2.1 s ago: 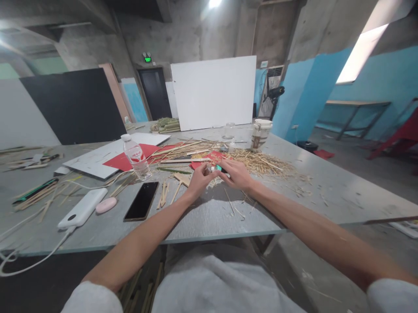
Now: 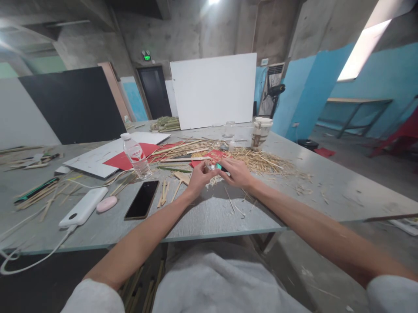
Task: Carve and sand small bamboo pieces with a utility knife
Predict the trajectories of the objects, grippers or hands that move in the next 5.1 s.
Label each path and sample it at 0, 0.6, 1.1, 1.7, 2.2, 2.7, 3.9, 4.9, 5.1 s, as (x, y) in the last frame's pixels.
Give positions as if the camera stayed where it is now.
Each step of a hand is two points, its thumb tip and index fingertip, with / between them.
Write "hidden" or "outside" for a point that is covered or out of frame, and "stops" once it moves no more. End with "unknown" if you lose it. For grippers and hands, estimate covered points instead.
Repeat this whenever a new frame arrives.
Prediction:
left hand: (223, 169)/(209, 172) (223, 167)/(211, 171) (223, 169)/(211, 171) (223, 168)/(213, 172) (223, 170)/(212, 170) (224, 170)/(216, 172) (220, 167)/(214, 166) (223, 174)/(221, 170) (223, 175)/(220, 172)

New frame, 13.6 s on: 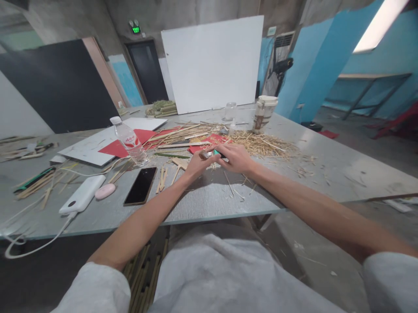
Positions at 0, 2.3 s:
left hand: (222, 155)/(221, 151) (223, 155)/(205, 164)
right hand: (216, 158)/(209, 151) (217, 158)/(218, 156)

